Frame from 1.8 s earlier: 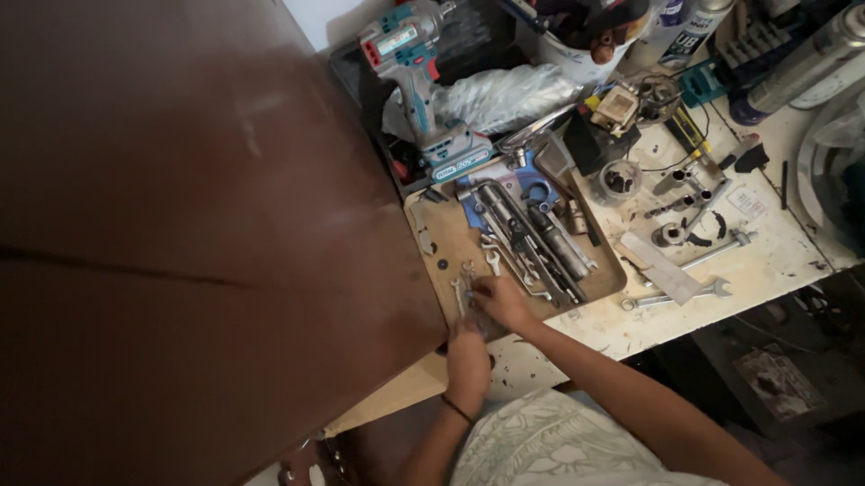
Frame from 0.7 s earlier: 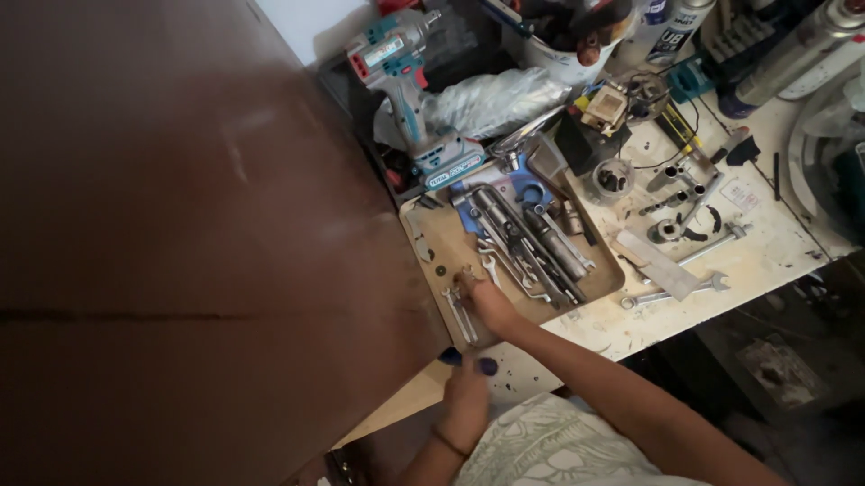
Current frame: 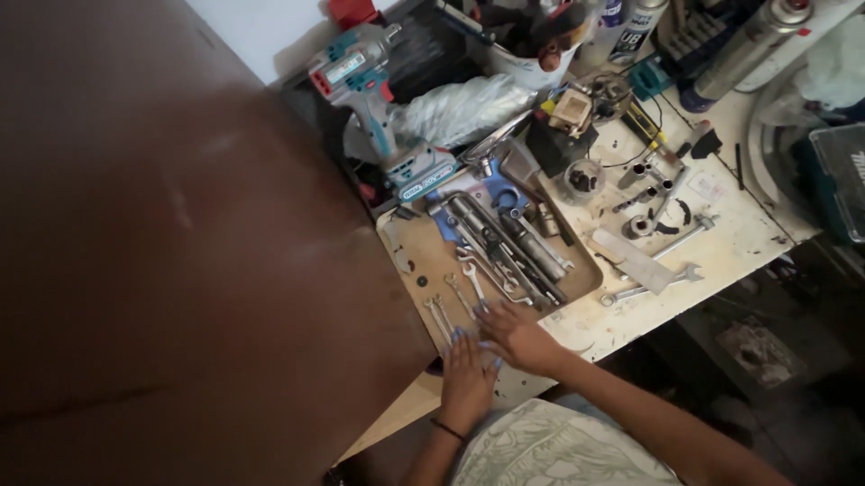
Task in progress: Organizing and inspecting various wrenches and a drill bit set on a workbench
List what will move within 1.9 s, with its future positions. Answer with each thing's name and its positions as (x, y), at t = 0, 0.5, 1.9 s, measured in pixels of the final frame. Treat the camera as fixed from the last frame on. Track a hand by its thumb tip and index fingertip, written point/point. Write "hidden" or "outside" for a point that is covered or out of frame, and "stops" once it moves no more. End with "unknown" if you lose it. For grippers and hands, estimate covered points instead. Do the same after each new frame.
long double ring wrench: (493, 278) (493, 278) (594, 282)
left hand: (497, 362)/(471, 335) (495, 365)/(473, 320) (548, 278)/(554, 258)
right hand: (481, 344)/(477, 324) (486, 341)/(482, 312) (685, 279)/(657, 270)

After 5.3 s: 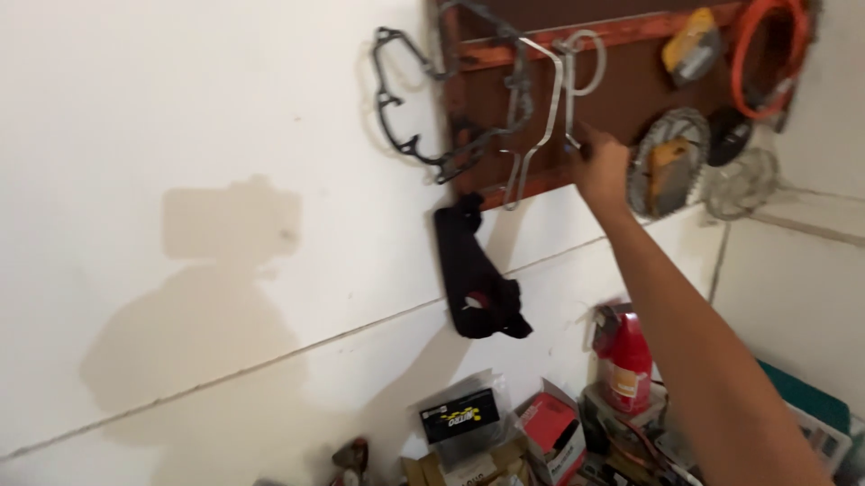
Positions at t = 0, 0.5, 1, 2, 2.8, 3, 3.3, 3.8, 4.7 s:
right hand: (561, 145)/(572, 119) (576, 171)/(578, 151) outside outside outside outside outside unknown

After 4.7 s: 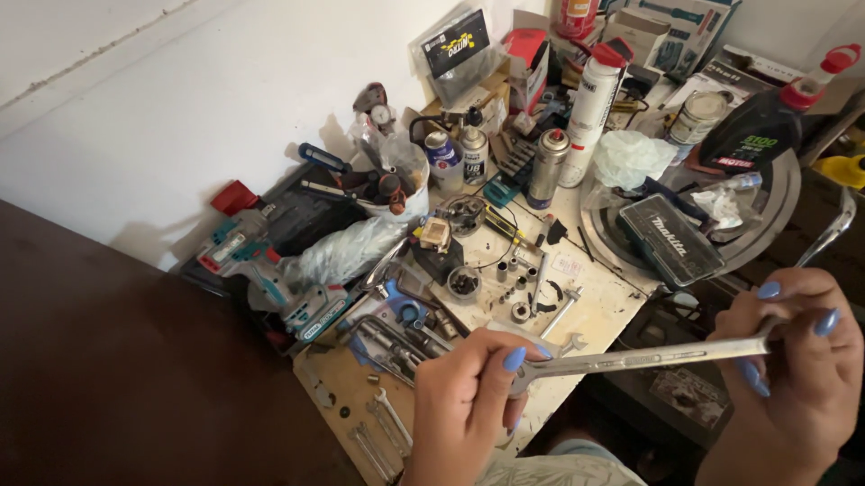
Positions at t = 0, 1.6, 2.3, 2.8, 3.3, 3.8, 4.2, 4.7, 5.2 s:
long combination wrench: (646, 358) (490, 470) (503, 451) (432, 385) (413, 405) (398, 410) (399, 406) (387, 403) (387, 403)
left hand: (512, 347)/(540, 357) (480, 358)/(514, 353) (492, 329)/(524, 345) (402, 322)/(409, 313) (405, 412)/(389, 395) (406, 430)/(385, 409) (405, 433)/(386, 409) (371, 372)/(355, 367) (406, 356)/(404, 343)

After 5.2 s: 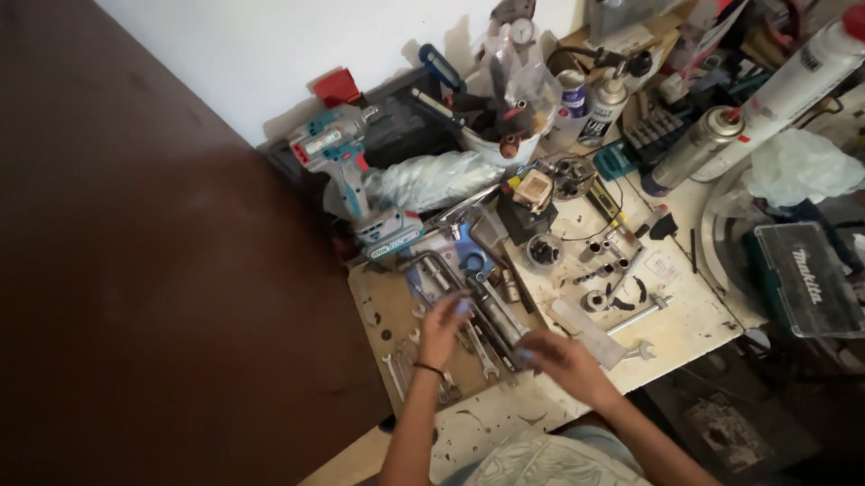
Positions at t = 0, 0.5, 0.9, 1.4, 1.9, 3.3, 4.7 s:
large combination wrench: (480, 351) (480, 351) (480, 351) (480, 351) (467, 330) (422, 375) (487, 378)
left hand: (461, 306)/(461, 291) (523, 342)/(513, 313) (461, 366)/(461, 349) (443, 370)/(441, 356) (448, 376)/(446, 363) (456, 381)/(448, 402) (436, 314)/(424, 304)
right hand: (528, 355)/(517, 346) (580, 319)/(575, 307) (594, 271)/(588, 262) (563, 285)/(566, 280) (491, 354)/(488, 359) (467, 368)/(441, 336) (484, 362)/(485, 359)

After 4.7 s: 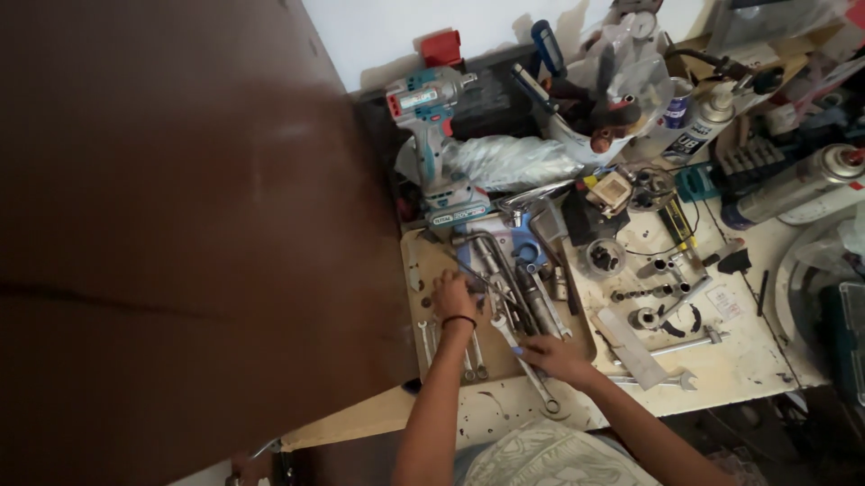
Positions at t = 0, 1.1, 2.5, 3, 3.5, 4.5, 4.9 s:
large combination wrench: (526, 366) (490, 331) (478, 319) (493, 326) stops
short shiny combination wrench: hidden hidden (495, 298) (527, 287) (613, 276) outside outside
short combination wrench: hidden hidden (506, 296) (537, 283) (641, 291) outside outside
left hand: (475, 297)/(466, 285) (473, 333)/(471, 335) (491, 355)/(493, 362) (486, 346)/(489, 353) (616, 286)/(620, 280) outside outside
right hand: (516, 353)/(516, 351) (486, 319)/(489, 321) (508, 325)/(517, 328) (535, 315)/(535, 314) (620, 323)/(607, 310) (835, 426)/(820, 401) outside

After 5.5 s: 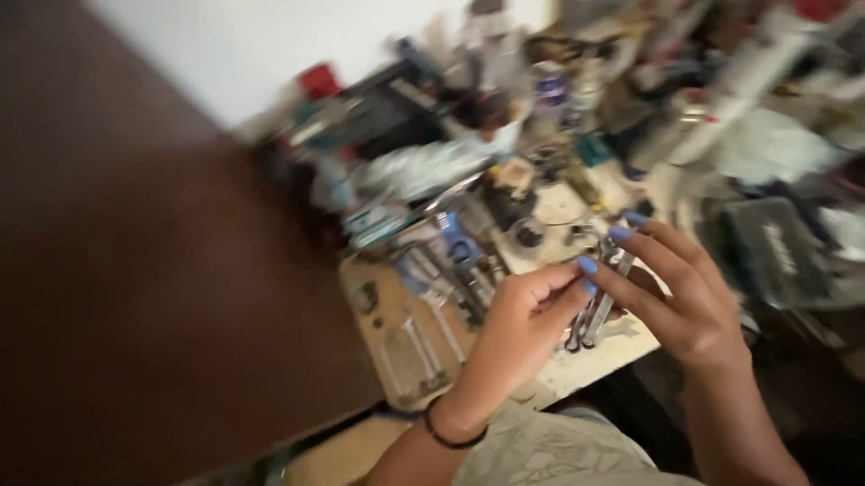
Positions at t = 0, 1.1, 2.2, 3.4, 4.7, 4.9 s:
short shiny combination wrench: (587, 308) (391, 373) (390, 365) stops
short combination wrench: (605, 300) (396, 370) (391, 376) stops
long steel socket tube: (484, 303) (484, 303) (477, 293) (381, 273) (352, 260) (352, 260)
left hand: (592, 285)/(603, 294) (418, 413)/(411, 402) (442, 386)/(442, 381) (432, 371)/(435, 356) (436, 365)/(436, 349) (432, 358)/(432, 343)
right hand: (621, 276)/(596, 263) (384, 356)/(386, 354) (495, 312)/(503, 290) (388, 287)/(385, 278) (401, 263)/(397, 256) (475, 274)/(480, 274)

